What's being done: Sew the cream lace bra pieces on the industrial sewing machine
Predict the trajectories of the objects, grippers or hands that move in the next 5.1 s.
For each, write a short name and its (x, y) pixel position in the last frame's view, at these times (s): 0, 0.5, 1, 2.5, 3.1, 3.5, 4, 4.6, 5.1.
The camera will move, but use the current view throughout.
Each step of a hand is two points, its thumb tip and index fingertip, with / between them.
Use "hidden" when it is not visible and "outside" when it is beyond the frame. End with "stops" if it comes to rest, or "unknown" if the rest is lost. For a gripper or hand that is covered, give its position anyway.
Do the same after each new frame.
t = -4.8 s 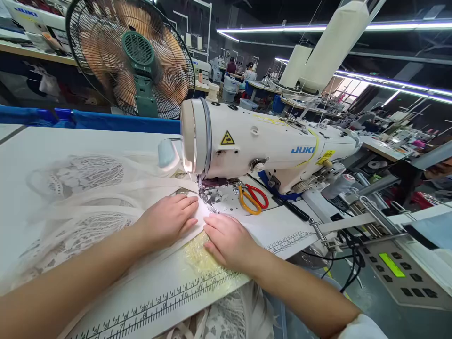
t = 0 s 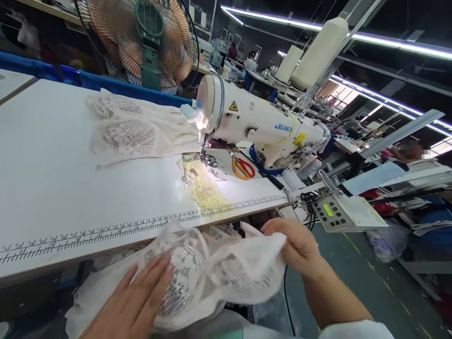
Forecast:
cream lace bra piece: (201, 268) (124, 178) (114, 178) (126, 164) (127, 165) (127, 164) (126, 159) (134, 188) (127, 169)
right hand: (274, 240)/(259, 243) (199, 181)/(198, 183) (198, 167)/(197, 171) (205, 191)/(203, 182) (206, 190)/(203, 183) (206, 191)/(204, 184) (202, 191)/(202, 185) (175, 236)/(177, 236) (206, 185)/(203, 189)

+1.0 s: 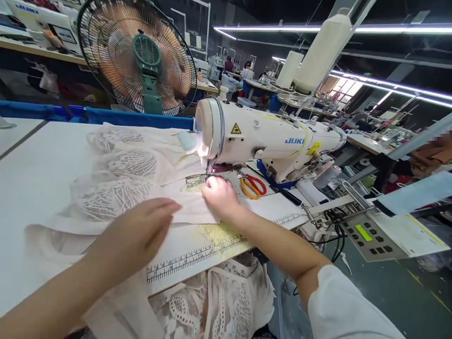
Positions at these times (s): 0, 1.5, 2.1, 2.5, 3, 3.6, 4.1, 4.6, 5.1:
cream lace bra piece: (113, 226) (126, 205) (127, 207) (128, 205) (126, 200) (135, 234) (126, 212) (135, 202) (136, 198)
left hand: (164, 221)/(180, 211) (201, 197)/(204, 196) (195, 204)/(206, 206) (190, 196)/(202, 196) (188, 186)/(195, 187) (108, 214)/(122, 207) unknown
right hand: (205, 193)/(204, 197) (214, 221)/(211, 210) (215, 221)/(212, 211) (215, 221)/(213, 212) (211, 223)/(211, 214) (184, 289)/(186, 288) (215, 215)/(213, 219) (193, 225)/(191, 212) (191, 223)/(193, 213)

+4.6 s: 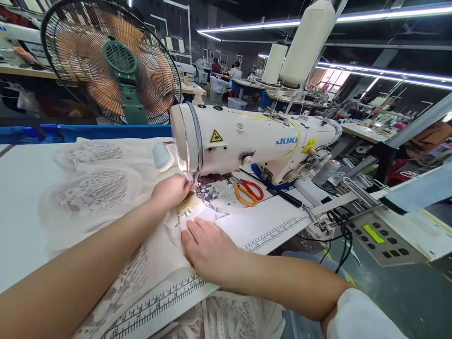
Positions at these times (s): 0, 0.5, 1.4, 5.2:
cream lace bra piece: (113, 231) (106, 232) (111, 225) (112, 184)
left hand: (190, 184)/(187, 190) (191, 217)/(195, 208) (193, 212)/(197, 206) unknown
right hand: (184, 248)/(182, 232) (181, 247)/(184, 233) (201, 254)/(200, 236) (244, 299)/(239, 274)

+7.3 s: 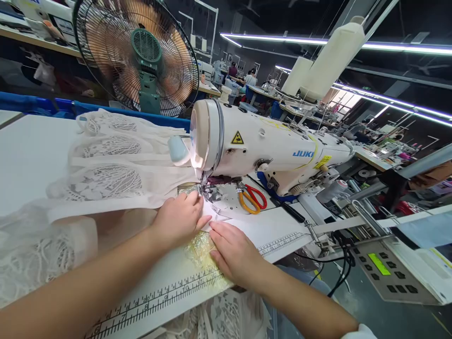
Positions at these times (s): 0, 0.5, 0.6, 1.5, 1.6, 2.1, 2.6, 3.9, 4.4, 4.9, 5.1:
cream lace bra piece: (78, 245) (79, 239) (80, 239) (96, 234) (96, 233) (98, 232) (97, 231) outside (214, 338) (103, 250) (99, 244)
left hand: (207, 214)/(199, 204) (204, 216)/(199, 206) (201, 213)/(198, 204) (197, 226)/(202, 228) (198, 226)/(203, 226) (201, 219)/(201, 215) (198, 211)/(199, 205) (56, 295)/(65, 286) (218, 266)/(198, 241) (82, 211)/(58, 230) (114, 199)/(106, 207)
right hand: (211, 253)/(206, 235) (212, 254)/(206, 239) (207, 251)/(203, 235) (210, 245)/(205, 237) (210, 245)/(205, 235) (210, 245)/(206, 238) (210, 245)/(207, 239) (171, 294)/(146, 265) (241, 309)/(215, 260) (205, 227)/(202, 230) (200, 217)/(196, 217)

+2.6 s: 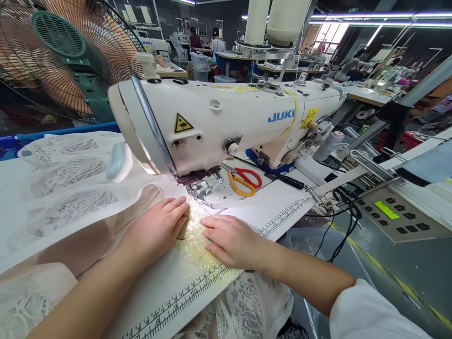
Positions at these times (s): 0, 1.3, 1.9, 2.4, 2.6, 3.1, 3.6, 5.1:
cream lace bra piece: (67, 281) outside outside (83, 295) (78, 290) (94, 259) (73, 258) (79, 244)
left hand: (186, 216)/(189, 207) outside (189, 298)/(171, 264) (34, 269)/(18, 297) (74, 241)/(73, 250) (170, 183)/(163, 190) (190, 234)/(187, 209) (194, 222)/(190, 205)
right hand: (206, 247)/(203, 241) (148, 338)/(102, 323) outside/(189, 286) (196, 231)/(194, 234) (187, 223)/(185, 223) (171, 263)/(168, 239) (185, 261)/(179, 232) (201, 236)/(199, 233)

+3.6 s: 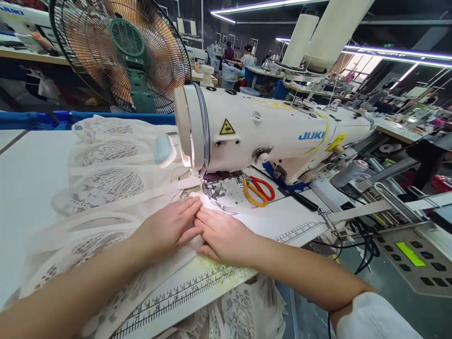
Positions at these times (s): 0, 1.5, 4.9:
cream lace bra piece: (106, 223) (111, 216) (111, 195)
left hand: (203, 228)/(200, 204) (207, 217)/(204, 201) unknown
right hand: (192, 253)/(191, 224) (213, 233)/(210, 229) outside

